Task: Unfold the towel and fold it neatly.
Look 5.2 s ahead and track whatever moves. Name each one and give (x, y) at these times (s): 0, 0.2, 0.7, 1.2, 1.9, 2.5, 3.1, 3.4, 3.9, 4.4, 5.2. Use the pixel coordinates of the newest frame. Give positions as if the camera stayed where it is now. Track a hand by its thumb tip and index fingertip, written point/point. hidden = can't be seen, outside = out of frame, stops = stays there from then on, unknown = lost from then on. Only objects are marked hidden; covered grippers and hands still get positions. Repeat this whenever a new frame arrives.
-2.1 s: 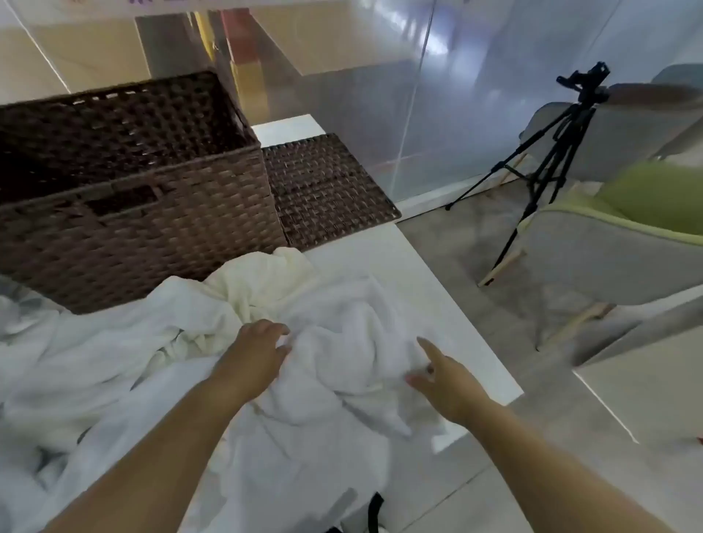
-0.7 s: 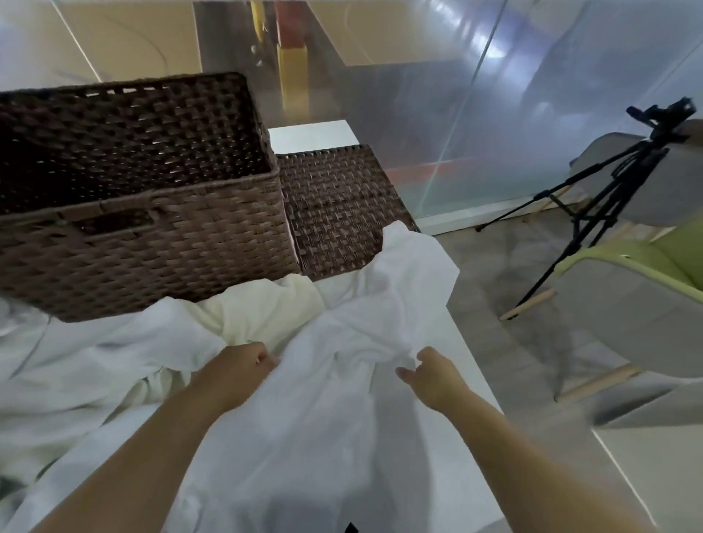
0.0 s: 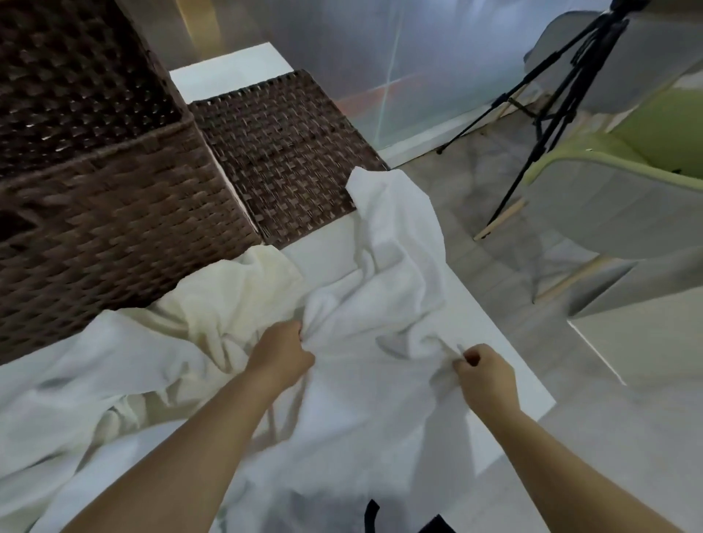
white towel: (362, 352) (374, 353) (392, 356) (455, 324) (567, 461) outside hidden outside (464, 523) (404, 388) (378, 373)
left hand: (310, 353)/(304, 347) (327, 366)/(313, 338) (324, 302)/(309, 317) (341, 298)/(352, 280) outside unknown
right hand: (462, 361)/(463, 367) (463, 372)/(465, 366) (496, 336)/(488, 350) (557, 191)/(544, 207) outside outside unknown

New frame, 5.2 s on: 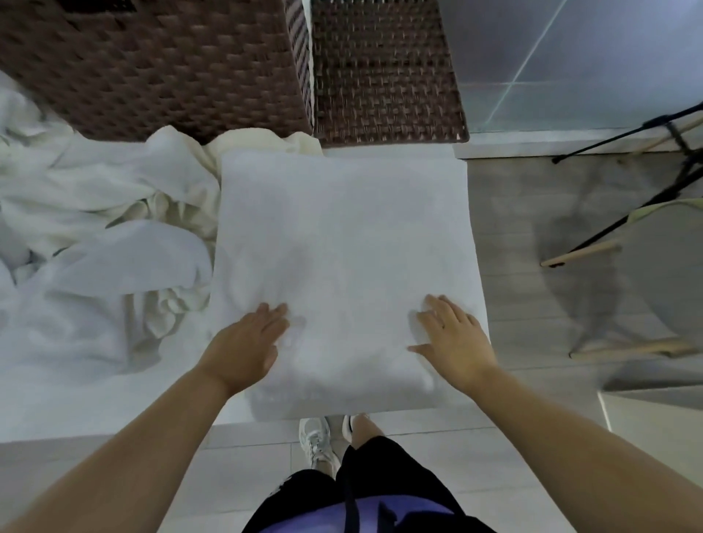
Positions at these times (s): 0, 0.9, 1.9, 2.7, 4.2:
white towel: (346, 280) (347, 279) (348, 280) (344, 174) (368, 303)
left hand: (271, 343)/(284, 320) (280, 406)/(280, 383) (266, 393)/(265, 395) (112, 61)/(98, 56) (242, 298)/(260, 306)
right hand: (417, 362)/(426, 330) (456, 381)/(438, 377) (454, 375)/(452, 373) (673, 82)/outside (475, 320)/(476, 320)

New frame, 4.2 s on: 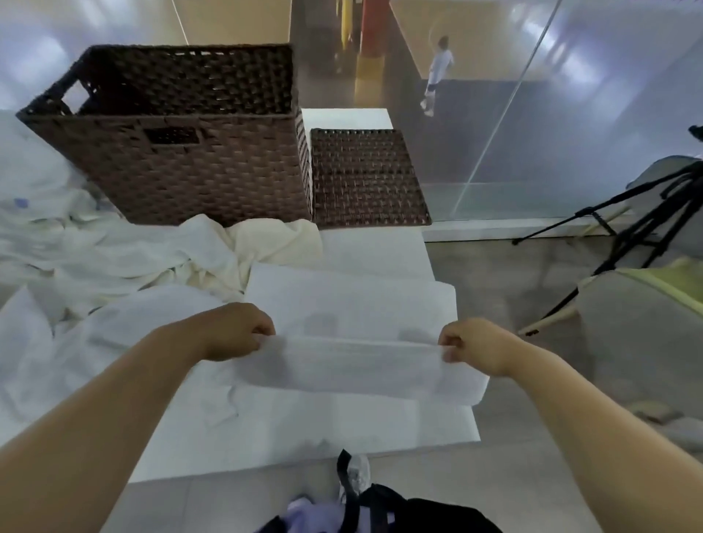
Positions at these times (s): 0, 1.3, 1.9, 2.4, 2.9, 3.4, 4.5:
white towel: (357, 339) (355, 314) (352, 318) (360, 312) (361, 318) (360, 306) (387, 336)
left hand: (256, 338)/(270, 346) (301, 267)/(294, 271) (329, 284)/(325, 275) (334, 284)/(320, 280) (346, 283)/(337, 281) (346, 264)/(339, 256) (348, 269)/(336, 255)
right hand: (444, 355)/(445, 354) (415, 270)/(417, 271) (395, 326)/(401, 298) (392, 339)/(409, 316) (387, 337)/(399, 350) (410, 310)/(425, 322) (433, 280)/(452, 269)

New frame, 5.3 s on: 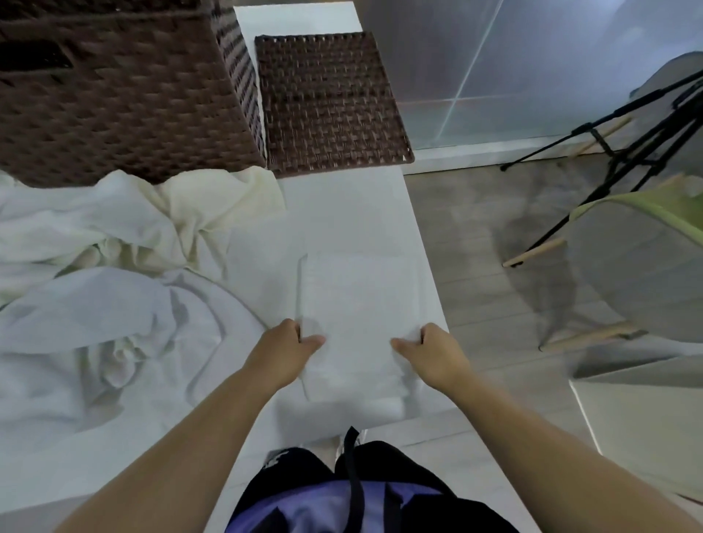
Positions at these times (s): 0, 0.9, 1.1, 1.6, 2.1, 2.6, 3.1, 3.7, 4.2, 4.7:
white towel: (359, 324) (361, 329) (359, 328) (374, 264) (380, 254) stops
cream towel: (148, 223) (148, 223) (148, 223) (148, 223) (148, 223) (148, 223) (130, 232) (35, 173) outside (160, 334)
left hand: (323, 332)/(305, 347) (326, 371)/(304, 327) (314, 347)/(316, 326) (286, 313)/(279, 305) (226, 305)/(221, 299) (62, 239)/(61, 219) (64, 276)/(53, 242) outside unknown
right hand: (394, 338)/(416, 349) (400, 357)/(413, 304) (361, 355)/(362, 310) (377, 285)/(376, 247) (323, 262)/(323, 244) (194, 247)/(209, 238) (146, 230)/(151, 233) (60, 52)/(75, 65) unknown

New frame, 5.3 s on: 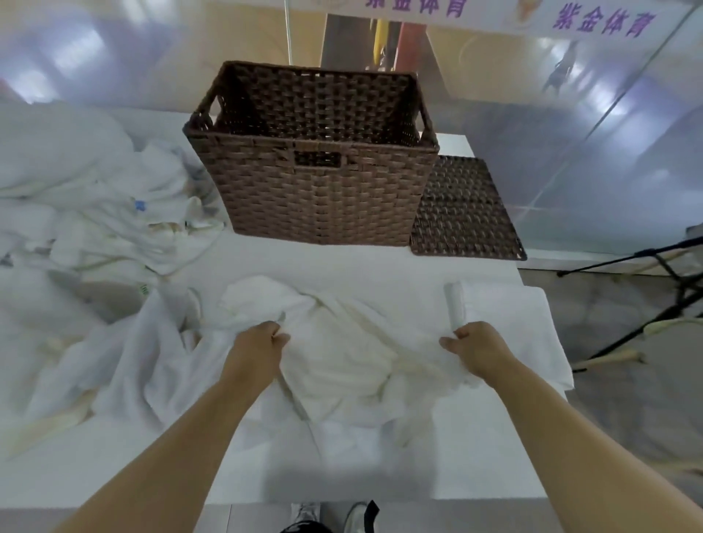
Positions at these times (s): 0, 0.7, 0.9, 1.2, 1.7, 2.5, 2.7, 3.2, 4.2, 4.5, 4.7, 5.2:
cream towel: (346, 357) (372, 266) (400, 264) (400, 294) (405, 327) (333, 388) (338, 354) (340, 361) (338, 358) (337, 357) stops
left hand: (283, 330)/(275, 339) (208, 207)/(190, 160) (189, 162)/(183, 159) (194, 164)/(175, 138) (164, 194)/(160, 213) (216, 283)/(210, 287) (231, 257)/(227, 256) (301, 334)/(299, 334) (279, 419)/(292, 422) (289, 464)/(286, 439) (287, 447)/(283, 445) (302, 412)/(293, 409)
right hand: (443, 341)/(454, 354) (548, 175)/(553, 131) (589, 153)/(590, 124) (598, 180)/(614, 142) (608, 206)/(622, 223) (451, 292)/(460, 291) (450, 266)/(455, 262) (415, 332)/(416, 328) (397, 425)/(393, 403) (436, 439)/(407, 421) (426, 442)/(401, 426) (405, 436)/(406, 423)

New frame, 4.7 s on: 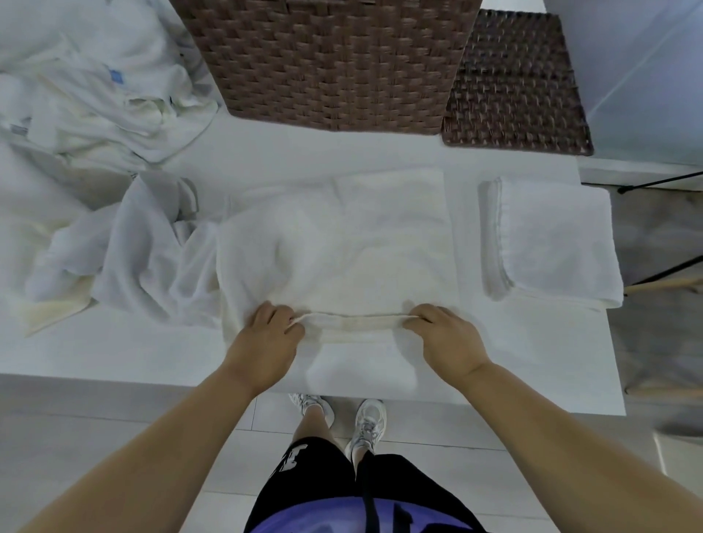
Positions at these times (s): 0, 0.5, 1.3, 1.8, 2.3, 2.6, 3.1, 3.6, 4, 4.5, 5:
cream towel: (341, 255) (338, 250) (382, 84) (498, 18) (567, 72) (544, 122) (565, 128) (578, 162) (583, 188) (636, 199) (577, 217)
left hand: (286, 344)/(284, 342) (295, 309)/(289, 307) outside outside outside outside outside (297, 37)/(293, 11) (339, 12)/(300, 50) (365, 148)/(370, 125) (354, 13)/outside
right hand: (435, 350)/(409, 332) (413, 343)/(414, 330) outside unknown

